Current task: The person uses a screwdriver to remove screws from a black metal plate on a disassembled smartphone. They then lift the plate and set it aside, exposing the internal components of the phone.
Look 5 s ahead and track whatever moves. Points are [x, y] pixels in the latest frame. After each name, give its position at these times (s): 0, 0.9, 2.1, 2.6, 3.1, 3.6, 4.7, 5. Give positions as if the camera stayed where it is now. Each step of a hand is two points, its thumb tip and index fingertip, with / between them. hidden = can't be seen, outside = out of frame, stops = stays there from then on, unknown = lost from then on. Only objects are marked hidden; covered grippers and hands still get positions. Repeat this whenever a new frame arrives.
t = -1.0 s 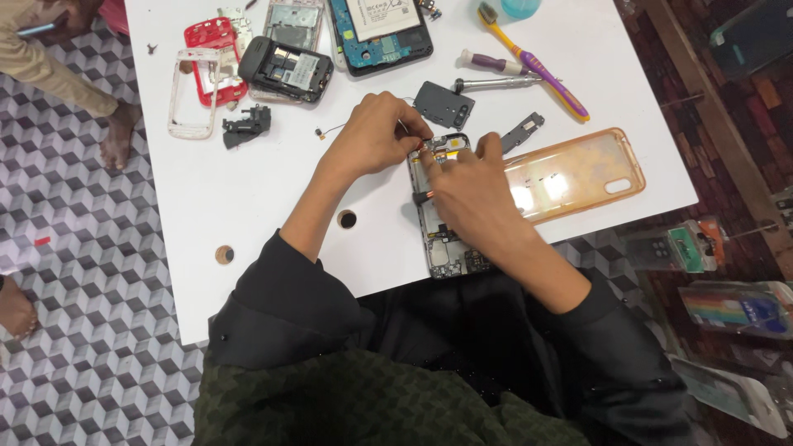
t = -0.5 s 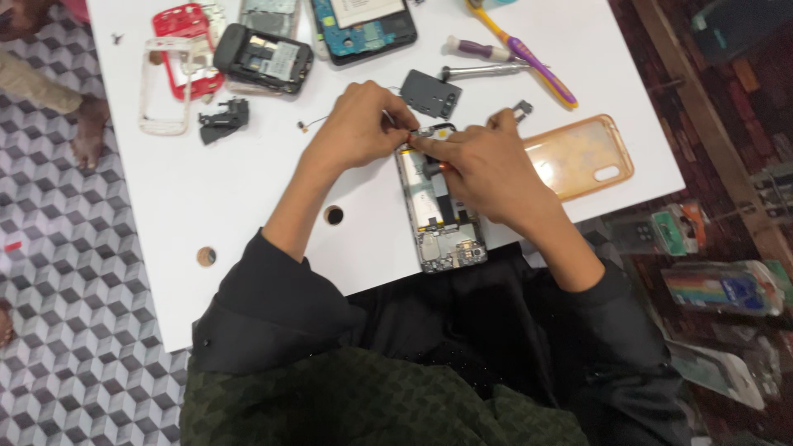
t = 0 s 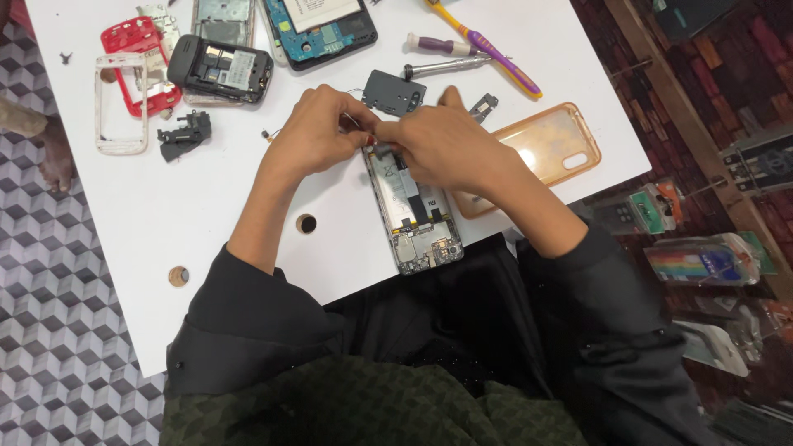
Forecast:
orange and black screwdriver: [388, 149] [388, 148] [443, 151] [484, 101] [511, 156] [542, 247] [430, 105] [419, 112]
narrow black speaker cover: [482, 108] [482, 108] [482, 108] [458, 123] [469, 127] [504, 206] [404, 104] [378, 87]
left hand: [363, 138]/[375, 127] [357, 135]/[369, 127] [372, 142]/[366, 129] [370, 136]/[366, 130] [371, 127]/[367, 123] [365, 98]/[371, 93] [377, 123]/[386, 106] [377, 108]/[377, 66]
right hand: [410, 149]/[380, 138] [407, 146]/[394, 152] [455, 149]/[413, 130] [493, 98]/[472, 89] [506, 130]/[512, 120] [508, 208]/[511, 193] [416, 109]/[408, 84] [398, 120]/[394, 91]

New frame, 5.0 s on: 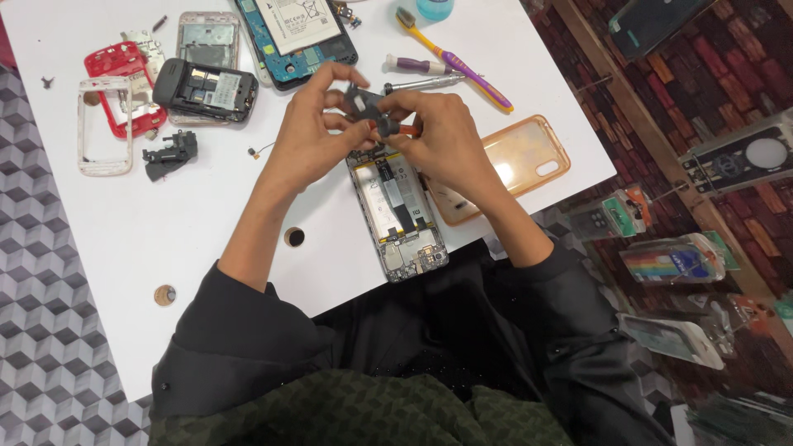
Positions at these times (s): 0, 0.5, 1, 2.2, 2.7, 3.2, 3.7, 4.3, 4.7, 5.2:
orange and black screwdriver: [404, 129] [398, 124] [395, 130] [523, 142] [425, 114] [405, 93] [392, 105] [388, 86] [389, 102] [427, 99]
narrow black speaker cover: [364, 107] [381, 148] [375, 147] [388, 146] stops
black metal plate: [373, 109] [373, 109] [373, 109] [373, 109] [373, 109] [373, 109] [373, 109] [373, 109] [369, 103] [402, 105]
left hand: [365, 126]/[363, 88] [358, 154]/[354, 146] [352, 151]/[357, 143] [370, 160]/[389, 150] [358, 155]/[381, 150] [385, 186]/[381, 154] [381, 191]/[377, 155] [385, 191]/[378, 156] [387, 190]/[380, 152] [387, 199]/[387, 155]
right hand: [384, 137]/[379, 110] [395, 138]/[387, 130] [395, 141]/[392, 131] [505, 165]/[534, 107] [405, 129]/[432, 93] [392, 115]/[409, 62] [384, 126]/[388, 77] [403, 104]/[392, 73] [390, 128]/[389, 99] [427, 140]/[427, 80]

